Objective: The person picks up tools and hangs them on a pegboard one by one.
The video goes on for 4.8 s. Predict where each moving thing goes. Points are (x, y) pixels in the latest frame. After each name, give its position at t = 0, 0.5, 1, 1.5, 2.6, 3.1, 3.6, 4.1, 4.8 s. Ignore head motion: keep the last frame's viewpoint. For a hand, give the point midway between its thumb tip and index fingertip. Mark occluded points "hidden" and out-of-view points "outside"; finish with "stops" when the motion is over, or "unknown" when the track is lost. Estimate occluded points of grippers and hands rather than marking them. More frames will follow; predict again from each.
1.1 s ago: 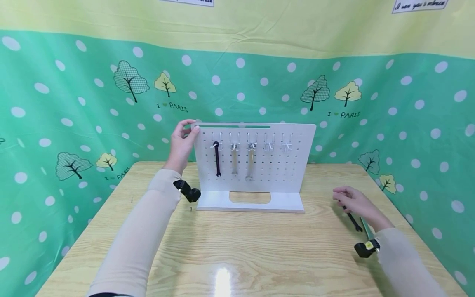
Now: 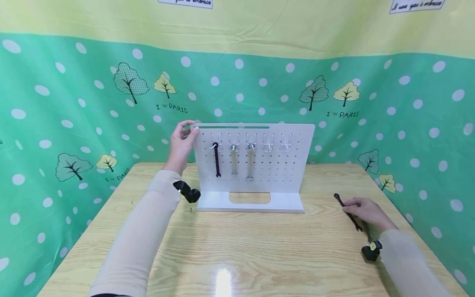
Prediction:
dark purple combination wrench: (348, 212) (346, 211) (345, 210) (345, 210) (339, 200) (320, 194) (295, 185) (281, 174) (274, 170)
right hand: (345, 208) (342, 211) (343, 209) (342, 208) (335, 197) (316, 191) (292, 183) (277, 172) (271, 167)

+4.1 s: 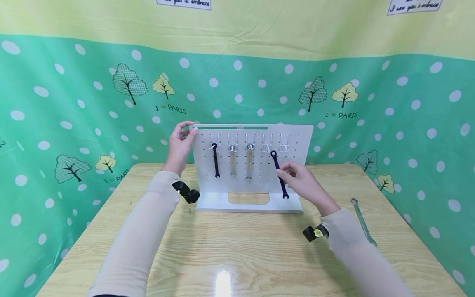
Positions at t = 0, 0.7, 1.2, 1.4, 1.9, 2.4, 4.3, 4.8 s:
dark purple combination wrench: (280, 175) (273, 171) (267, 166) stops
right hand: (276, 173) (270, 168) (267, 164) (267, 164) (275, 171) (303, 188) unknown

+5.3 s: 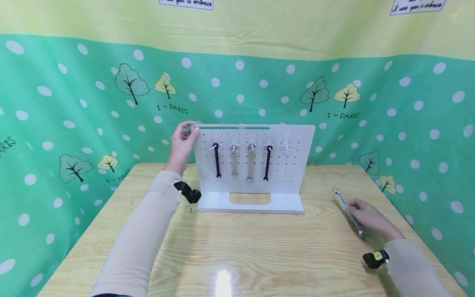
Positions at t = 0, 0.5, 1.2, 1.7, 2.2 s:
large silver combination wrench: (350, 213) (329, 195) (300, 178) (292, 175) (289, 173)
right hand: (347, 207) (327, 191) (299, 173) (291, 172) (288, 171)

